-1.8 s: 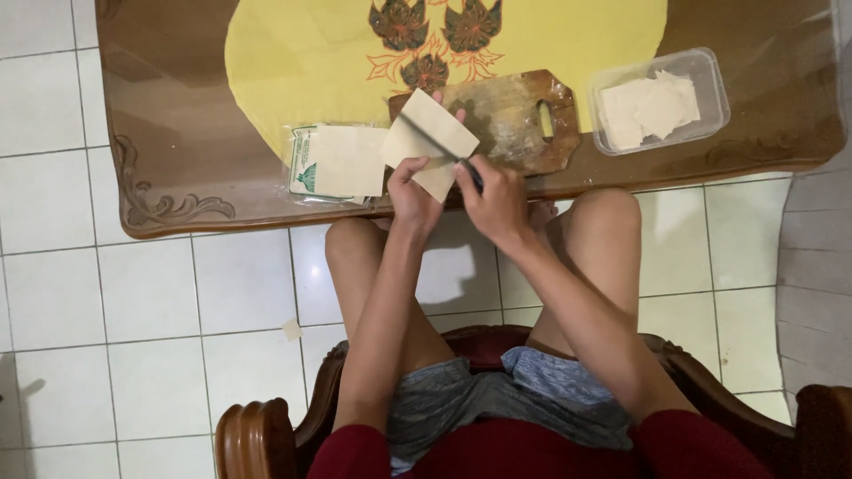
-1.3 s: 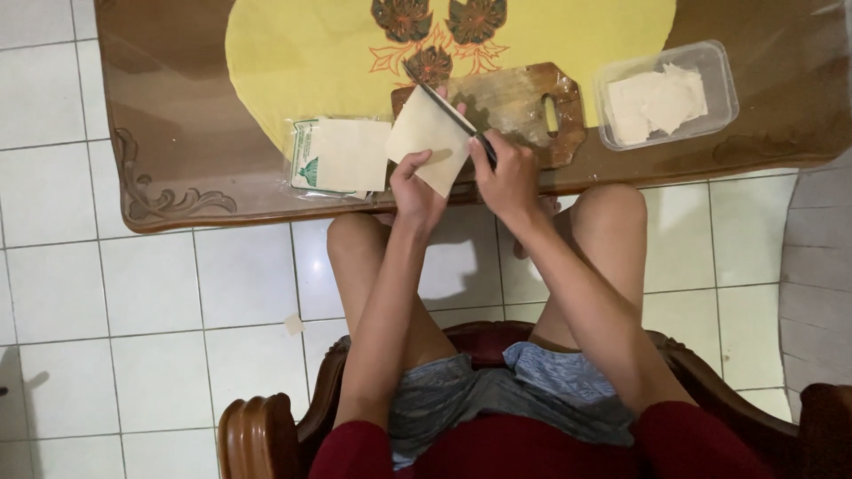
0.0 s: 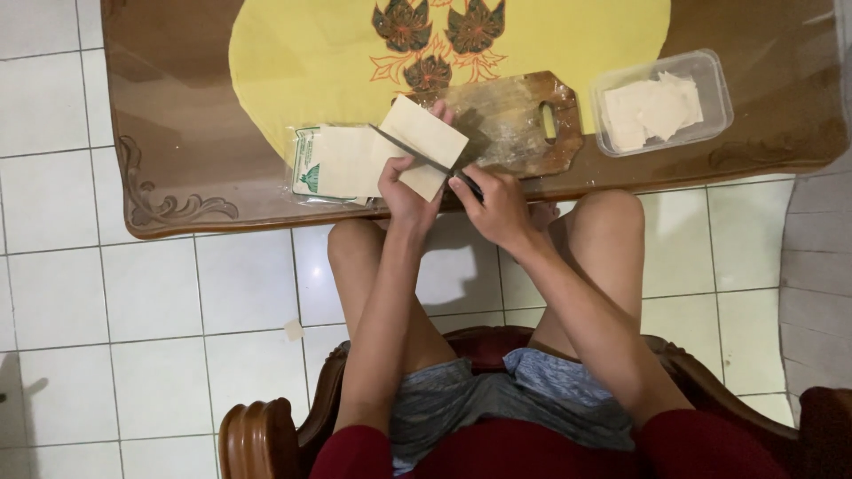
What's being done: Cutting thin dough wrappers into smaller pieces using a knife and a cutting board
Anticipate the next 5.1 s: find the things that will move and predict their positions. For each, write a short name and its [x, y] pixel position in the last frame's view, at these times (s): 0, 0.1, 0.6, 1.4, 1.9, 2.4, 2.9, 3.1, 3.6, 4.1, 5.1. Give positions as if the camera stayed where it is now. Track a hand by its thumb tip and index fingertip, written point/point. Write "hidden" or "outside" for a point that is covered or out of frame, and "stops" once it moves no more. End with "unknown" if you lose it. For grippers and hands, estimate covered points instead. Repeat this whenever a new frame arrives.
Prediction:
black-handled knife: [429, 161] [427, 163] [433, 150] [444, 136] [444, 141] [439, 142] [466, 126] [461, 129] [450, 136] [427, 144] [453, 142]
left hand: [415, 143]/[426, 105] [412, 143]/[425, 104] [417, 142]/[428, 104] [405, 147]/[418, 107] [419, 137]/[427, 97] [413, 138]/[423, 99] [407, 147]/[413, 122] [408, 141]/[414, 112] [412, 131]/[422, 102] [421, 139]/[433, 118] [416, 148]/[425, 125]
right hand: [450, 176]/[464, 190] [451, 179]/[464, 193] [453, 166]/[462, 178] [463, 154]/[471, 173] [456, 161]/[464, 168] [452, 162]/[460, 162] [473, 144]/[476, 153] [475, 151]/[473, 172] [468, 156]/[474, 174] [440, 174]/[454, 175] [460, 164]/[469, 182]

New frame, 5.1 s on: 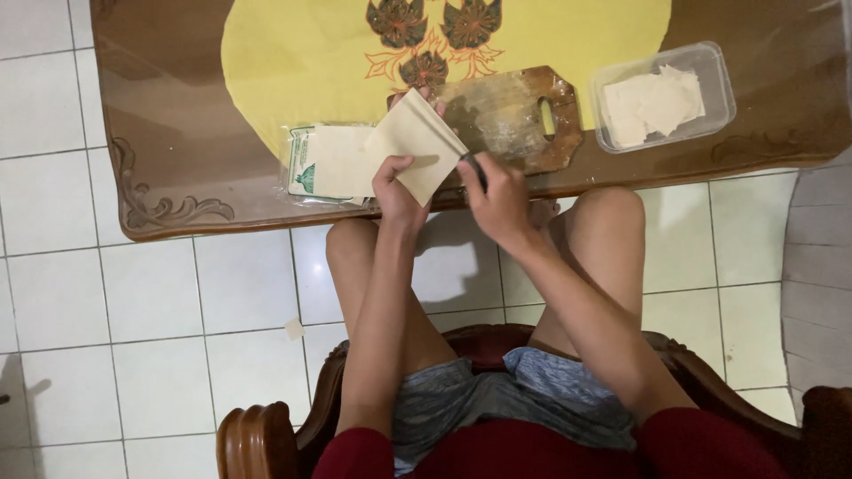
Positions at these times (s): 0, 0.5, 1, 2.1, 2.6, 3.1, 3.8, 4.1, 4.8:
black-handled knife: [449, 140] [533, 82] [446, 133] [436, 151] [420, 150] [452, 129] [452, 135] [431, 153] [439, 146]
square dough wrapper: [415, 145] [449, 140] [426, 148] [438, 140] [433, 139] [433, 141] stops
left hand: [411, 147]/[420, 123] [390, 119]/[428, 105] [354, 143]/[395, 94] [426, 164]/[434, 141] [425, 158]/[437, 134] [422, 156]/[434, 127] [415, 154]/[429, 119] [417, 152]/[431, 121] [410, 139]/[425, 105]
right hand: [456, 162]/[466, 180] [489, 139]/[501, 148] [434, 196]/[447, 194] [453, 156]/[461, 174] [438, 170]/[457, 182] [463, 138]/[477, 167] [456, 145]/[474, 172] [443, 164]/[460, 188] [450, 158]/[463, 176]

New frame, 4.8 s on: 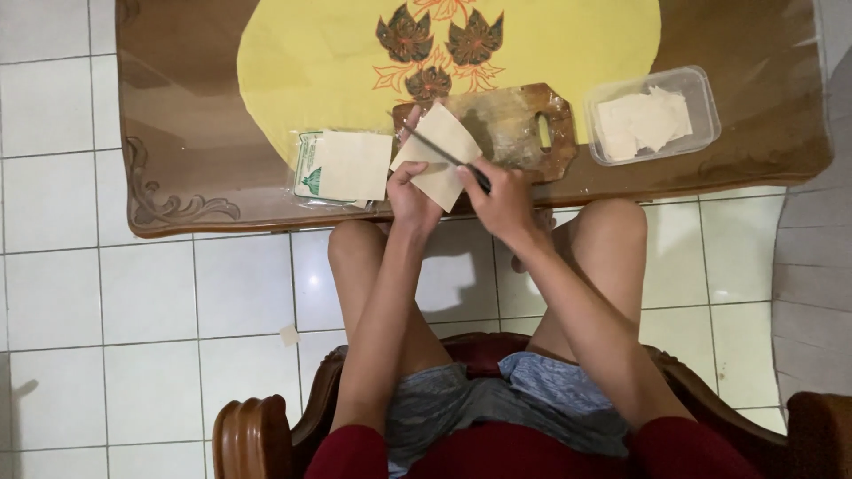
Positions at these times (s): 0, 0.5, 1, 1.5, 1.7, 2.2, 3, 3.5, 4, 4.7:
black-handled knife: [445, 154] [487, 117] [561, 85] [560, 82] [477, 137] [430, 162] [459, 143] [499, 127] [559, 82] [473, 147]
square dough wrapper: [437, 154] [435, 156] [466, 150] [468, 153] [439, 140] [431, 140] [432, 140] [429, 142] [466, 144] [455, 155]
left hand: [418, 145]/[433, 115] [407, 156]/[402, 109] [414, 143]/[446, 113] [461, 166]/[466, 161] [429, 157]/[441, 138] [426, 158]/[442, 138] [427, 157]/[438, 134] [421, 161]/[431, 142] [443, 163]/[445, 123] [450, 175]/[449, 158]
right hand: [455, 166]/[467, 184] [487, 143]/[482, 171] [505, 134]/[522, 138] [547, 115]/[538, 131] [489, 160]/[482, 184] [453, 186]/[459, 187] [469, 160]/[478, 176] [497, 149]/[487, 174] [512, 134]/[529, 137] [477, 160]/[492, 178]

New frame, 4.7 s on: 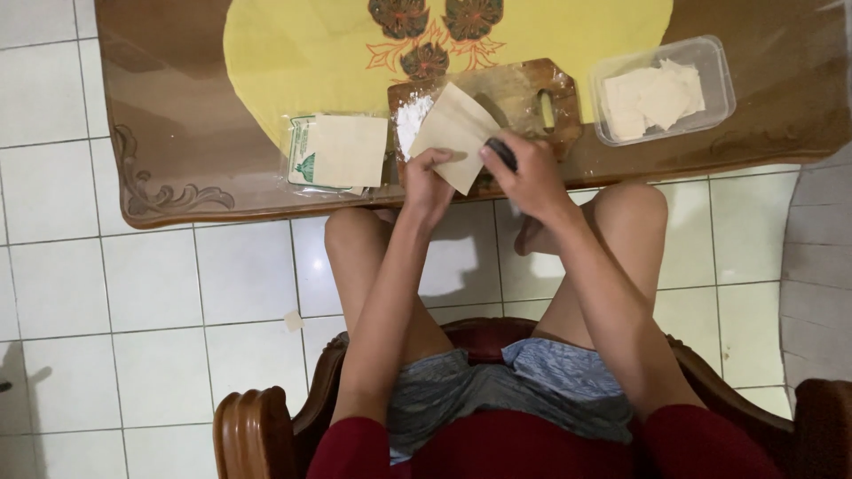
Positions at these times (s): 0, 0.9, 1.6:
black-handled knife: [471, 128] [454, 131] [454, 127]
square dough wrapper: [454, 136] [438, 132] [437, 135]
left hand: [449, 157]/[448, 139] [431, 139]/[439, 118] [430, 150]/[439, 127]
right hand: [476, 142]/[492, 160] [463, 140]/[477, 162] [459, 139]/[478, 160]

